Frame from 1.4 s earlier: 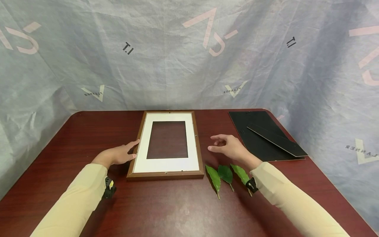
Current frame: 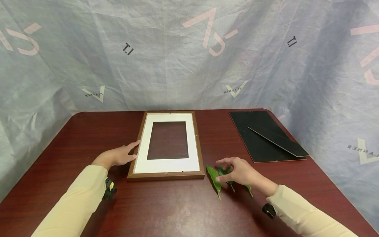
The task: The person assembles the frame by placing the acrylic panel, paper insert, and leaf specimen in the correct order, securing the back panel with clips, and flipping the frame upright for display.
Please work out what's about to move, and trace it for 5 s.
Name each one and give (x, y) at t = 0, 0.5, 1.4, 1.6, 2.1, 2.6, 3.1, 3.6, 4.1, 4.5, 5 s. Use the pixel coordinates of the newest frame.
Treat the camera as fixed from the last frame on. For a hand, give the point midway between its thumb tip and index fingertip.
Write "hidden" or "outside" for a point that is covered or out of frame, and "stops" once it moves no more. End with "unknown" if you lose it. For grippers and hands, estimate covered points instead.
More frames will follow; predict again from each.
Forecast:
light green leaf: (214, 178) (213, 178) (211, 179) (212, 177) (210, 174) (211, 168) (210, 154) (202, 141) (191, 133) stops
right hand: (218, 172) (216, 179) (217, 188) (217, 186) (218, 188) (219, 181) (219, 166) (210, 154) (201, 144) (201, 141) (203, 137)

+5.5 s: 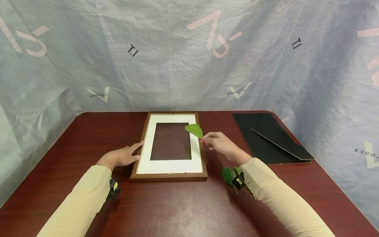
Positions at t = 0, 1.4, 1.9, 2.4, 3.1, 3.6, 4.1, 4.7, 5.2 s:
light green leaf: (194, 130) (183, 130) (172, 131) (166, 138) (164, 137) stops
right hand: (205, 141) (198, 138) (186, 139) (179, 144) (178, 145) (177, 144) (176, 143) (180, 135) (192, 135)

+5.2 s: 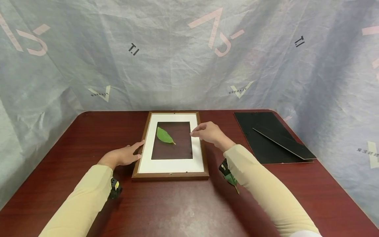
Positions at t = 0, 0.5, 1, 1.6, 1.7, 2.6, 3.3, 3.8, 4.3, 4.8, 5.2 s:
dark green rounded leaf: (231, 178) (231, 178) (231, 178) (231, 178) (231, 178) (231, 178) (231, 174) (228, 171) (224, 171) (226, 157) (224, 149)
right hand: (194, 134) (206, 138) (218, 145) (229, 154) (230, 156) (235, 174) (235, 179) (234, 178) (234, 180) (234, 169) (231, 162)

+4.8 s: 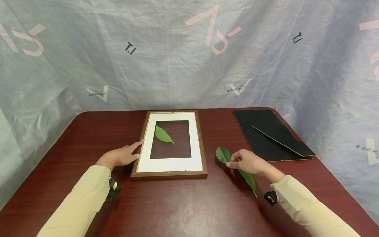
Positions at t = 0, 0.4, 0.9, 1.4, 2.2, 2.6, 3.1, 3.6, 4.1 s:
dark green rounded leaf: (223, 155) (221, 148) (220, 140) (220, 135) (218, 133) (217, 133) (210, 129) (199, 125) (187, 123)
right hand: (232, 168) (229, 160) (225, 152) (228, 148) (224, 148) (223, 148) (217, 143) (207, 138) (196, 135)

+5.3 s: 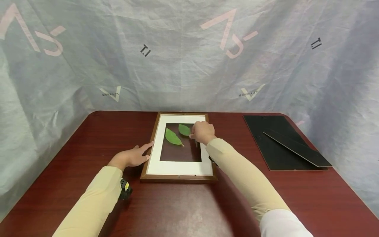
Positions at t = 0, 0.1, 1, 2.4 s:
right hand: (194, 139) (193, 138) (193, 138) (197, 130)

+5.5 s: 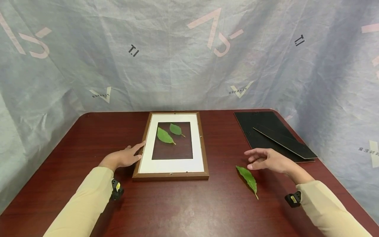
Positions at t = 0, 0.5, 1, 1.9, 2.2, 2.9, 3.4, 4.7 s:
long green leaf: (248, 178) (248, 178) (246, 177) (243, 169) (243, 169) (240, 164) (238, 162) (227, 145)
right hand: (249, 161) (252, 171) (250, 176) (250, 169) (252, 175) (249, 178) (249, 176) (237, 162)

